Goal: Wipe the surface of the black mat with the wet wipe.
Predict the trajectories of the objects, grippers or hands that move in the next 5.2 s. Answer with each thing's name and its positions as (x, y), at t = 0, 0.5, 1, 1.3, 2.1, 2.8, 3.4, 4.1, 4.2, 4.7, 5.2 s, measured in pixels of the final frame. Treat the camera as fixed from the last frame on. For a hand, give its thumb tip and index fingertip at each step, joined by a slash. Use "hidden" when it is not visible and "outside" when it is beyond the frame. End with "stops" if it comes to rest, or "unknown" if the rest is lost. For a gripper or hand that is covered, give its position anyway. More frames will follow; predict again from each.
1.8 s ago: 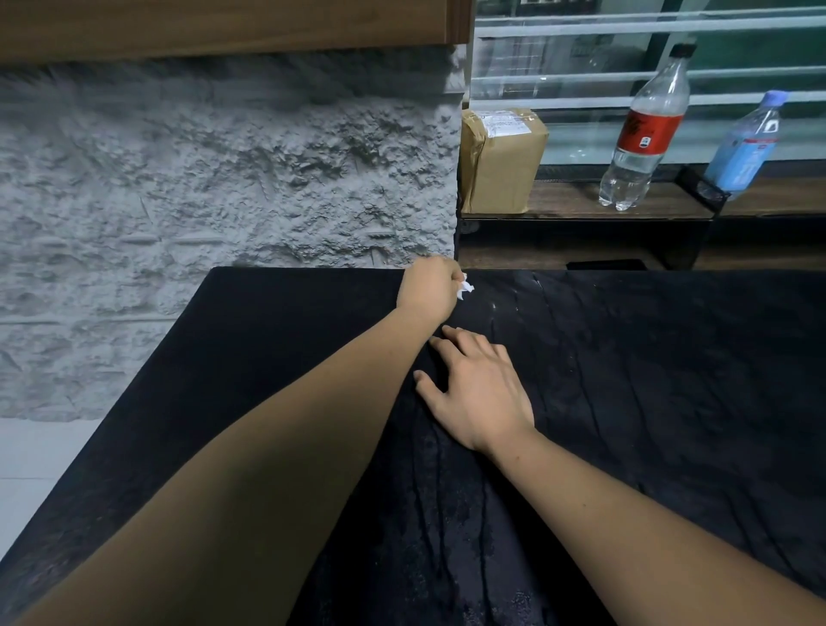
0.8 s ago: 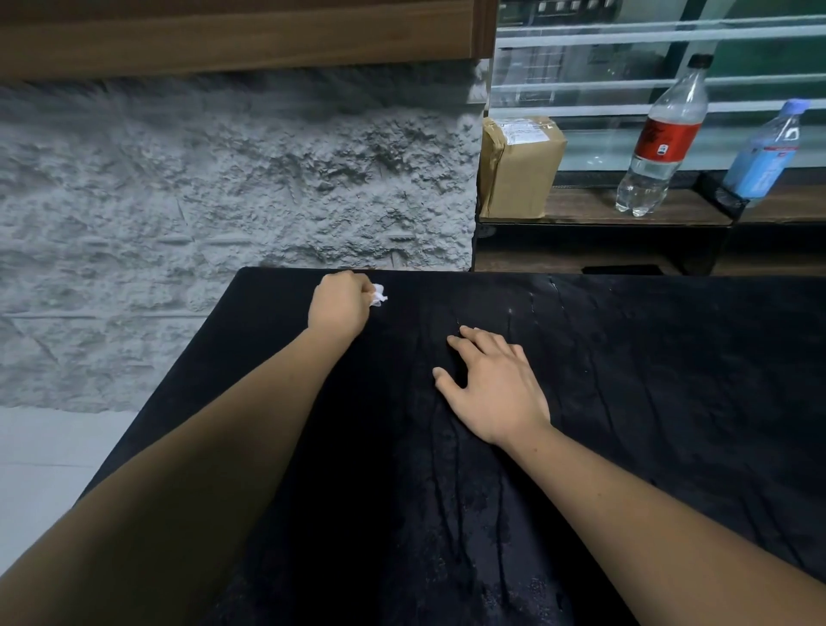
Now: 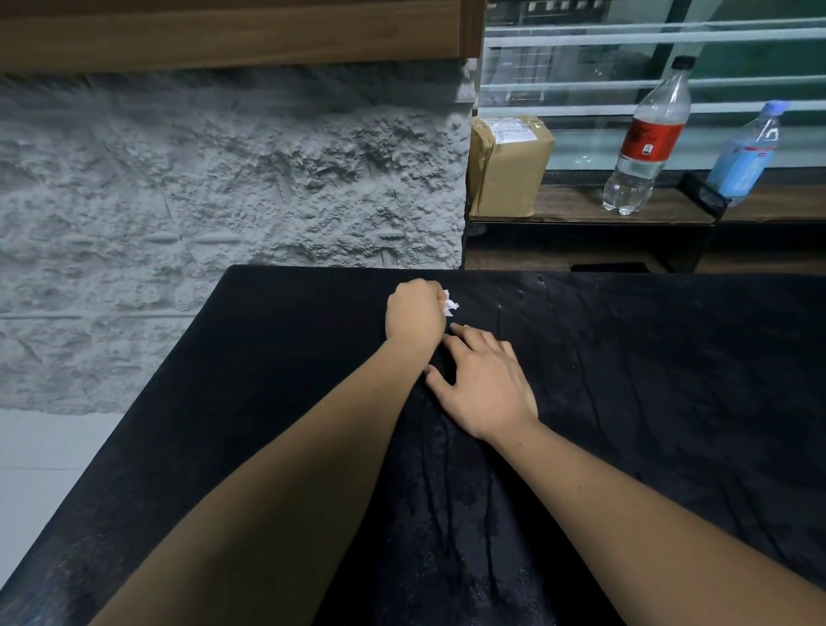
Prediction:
crumpled white wet wipe: (448, 305) (437, 312) (376, 319) (376, 323) (443, 328) (433, 329) (430, 331) (429, 327) (425, 331) (361, 386) (422, 355)
left hand: (426, 298)/(442, 296) (425, 307)/(430, 305) (362, 320)/(366, 321) (363, 319)/(366, 323) (429, 328)/(439, 328) (339, 363)/(328, 339) (332, 375)/(322, 348) stops
right hand: (430, 363)/(445, 337) (432, 363)/(445, 335) (431, 363)/(445, 332) (430, 362)/(447, 330) (430, 361)/(446, 330) (432, 362)/(448, 327) (432, 368)/(445, 320) (438, 353)/(419, 339) (433, 357)/(412, 344) (373, 425)/(348, 392) (437, 381)/(412, 357)

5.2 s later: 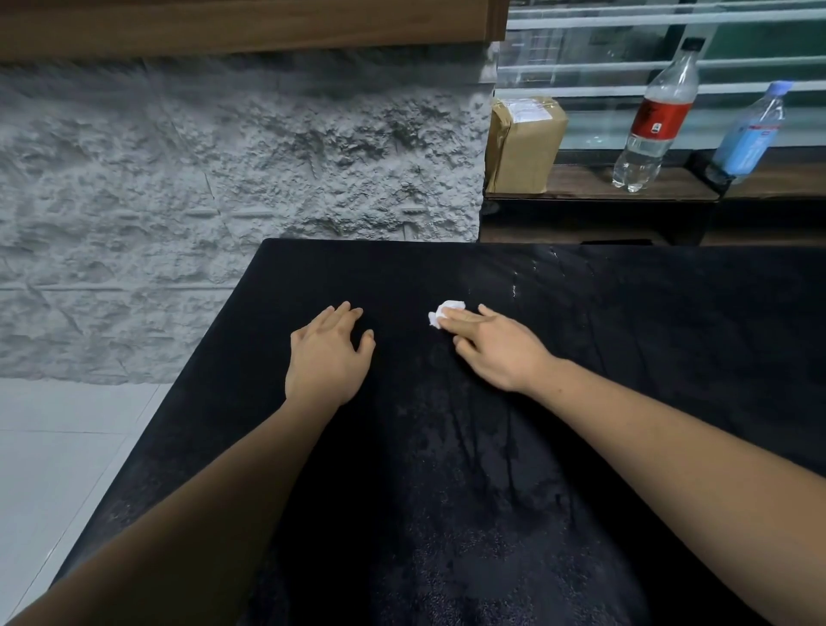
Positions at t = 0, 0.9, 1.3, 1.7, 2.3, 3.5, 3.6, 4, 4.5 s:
crumpled white wet wipe: (447, 314) (400, 362) (388, 384) (437, 354) (447, 355) (462, 390) (464, 388) (436, 422) (395, 486)
right hand: (461, 337)/(437, 316) (407, 398)/(392, 366) (404, 419)/(383, 390) (453, 383)/(430, 357) (446, 393)/(438, 361) (479, 425)/(457, 392) (480, 424)/(459, 389) (439, 468)/(427, 422) (410, 546)/(388, 491)

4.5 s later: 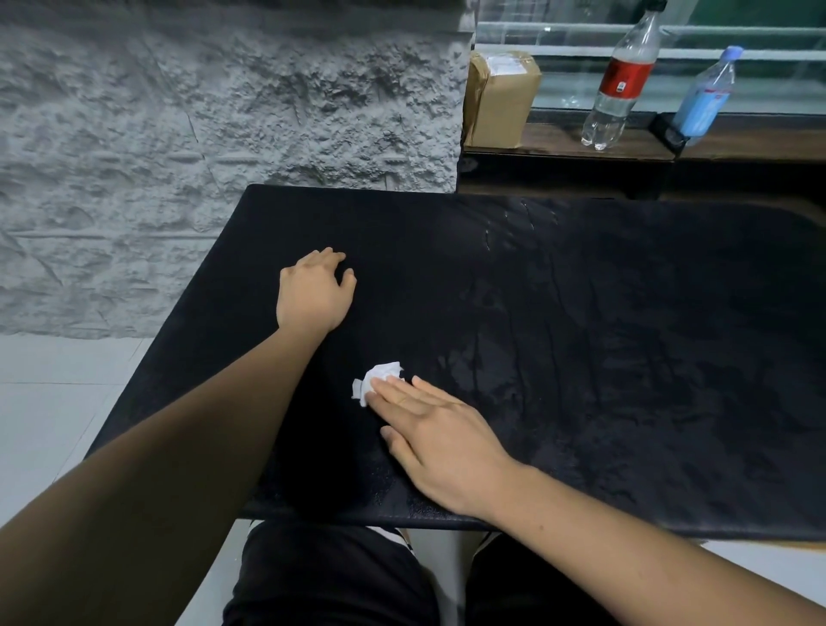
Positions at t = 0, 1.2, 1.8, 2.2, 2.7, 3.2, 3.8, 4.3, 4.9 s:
crumpled white wet wipe: (378, 382) (430, 367) (354, 453) (406, 441) (468, 425) (376, 491) (394, 507) (481, 499) (575, 482)
left hand: (346, 271)/(338, 257) (340, 280)/(335, 269) (342, 294)/(334, 278) (342, 303)/(334, 288) (342, 307)/(334, 290) (344, 314)/(334, 295) (344, 319)/(335, 300) (382, 321)/(372, 299) (415, 340)/(405, 318)
right hand: (390, 424)/(372, 388) (433, 404)/(420, 370) (366, 511)/(347, 464) (424, 491)/(400, 445) (474, 476)/(460, 428) (380, 563)/(367, 497) (419, 580)/(388, 517) (508, 567)/(474, 507) (595, 543)/(568, 491)

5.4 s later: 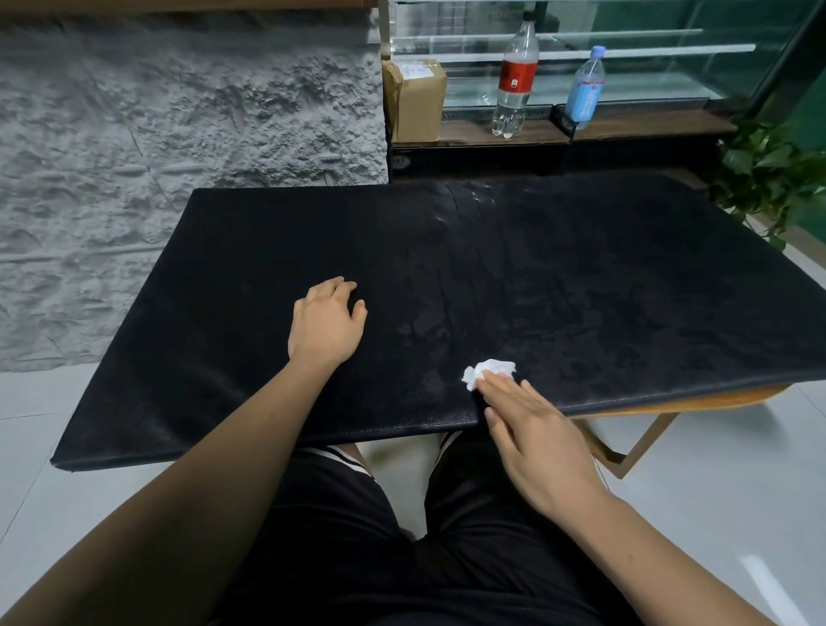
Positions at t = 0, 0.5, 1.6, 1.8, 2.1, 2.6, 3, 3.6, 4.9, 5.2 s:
crumpled white wet wipe: (488, 373) (424, 401) (503, 363) (457, 366) (415, 383) (485, 345) (512, 334) (402, 363) (473, 319) (406, 333)
right hand: (494, 410)/(481, 375) (439, 448)/(418, 411) (502, 399)/(493, 365) (457, 406)/(448, 372) (420, 427)/(407, 392) (492, 381)/(477, 354) (511, 366)/(499, 345) (404, 402)/(394, 378) (473, 347)/(465, 339) (404, 369)/(397, 348)

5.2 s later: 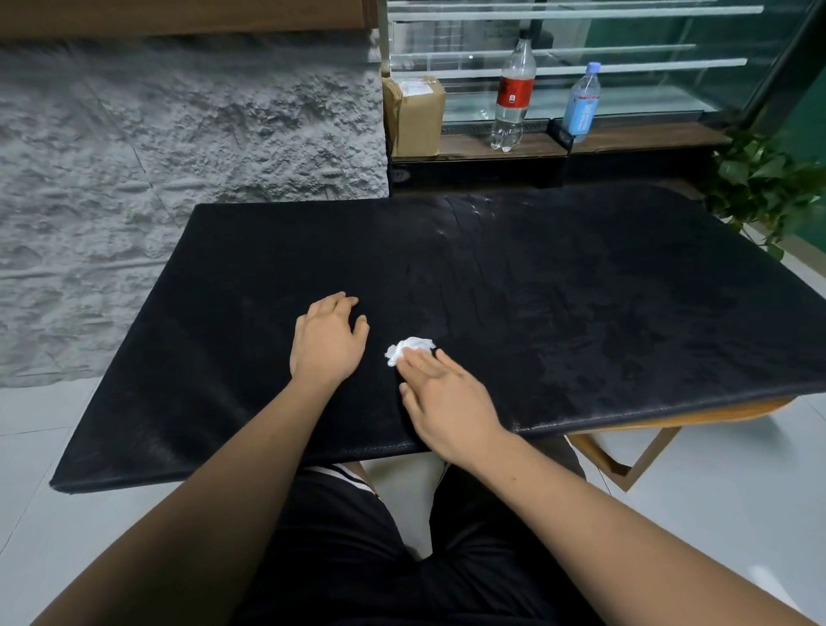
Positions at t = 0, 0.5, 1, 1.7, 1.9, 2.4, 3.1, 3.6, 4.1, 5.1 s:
crumpled white wet wipe: (409, 348) (412, 347) (488, 317) (404, 334) (388, 341) (456, 310) (429, 308) (418, 310) (484, 284) (414, 294)
right hand: (408, 385)/(401, 363) (424, 377)/(409, 367) (496, 341)/(480, 330) (404, 366)/(396, 351) (392, 374)/(383, 362) (465, 337)/(446, 322) (429, 336)/(423, 329) (426, 334)/(413, 327) (492, 305)/(478, 303) (419, 314)/(411, 315)

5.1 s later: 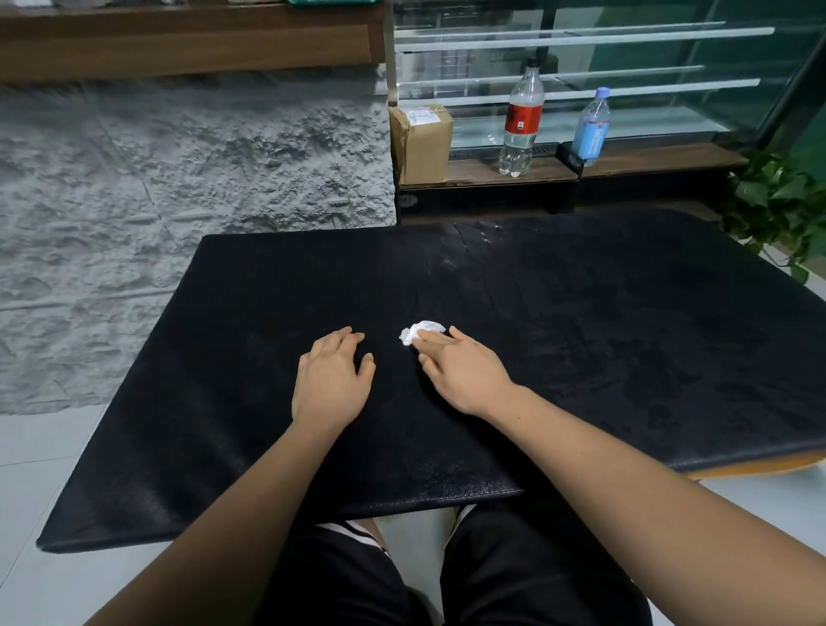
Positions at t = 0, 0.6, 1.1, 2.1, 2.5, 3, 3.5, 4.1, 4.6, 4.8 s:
crumpled white wet wipe: (422, 332) (486, 304) (403, 315) (469, 283) (401, 297) (436, 281) (485, 260) (410, 272) (427, 262) (450, 252)
left hand: (366, 354)/(356, 336) (367, 343)/(359, 326) (377, 328)/(369, 312) (382, 305)/(376, 291) (373, 302)/(371, 289) (374, 292)/(372, 280) (374, 283)/(369, 271) stops
right hand: (427, 354)/(419, 353) (483, 322)/(478, 322) (399, 339)/(396, 328) (470, 301)/(462, 298) (401, 320)/(398, 316) (441, 300)/(432, 295) (488, 276)/(481, 279) (408, 292)/(404, 288) (431, 277)/(422, 278) (454, 266)/(446, 270)

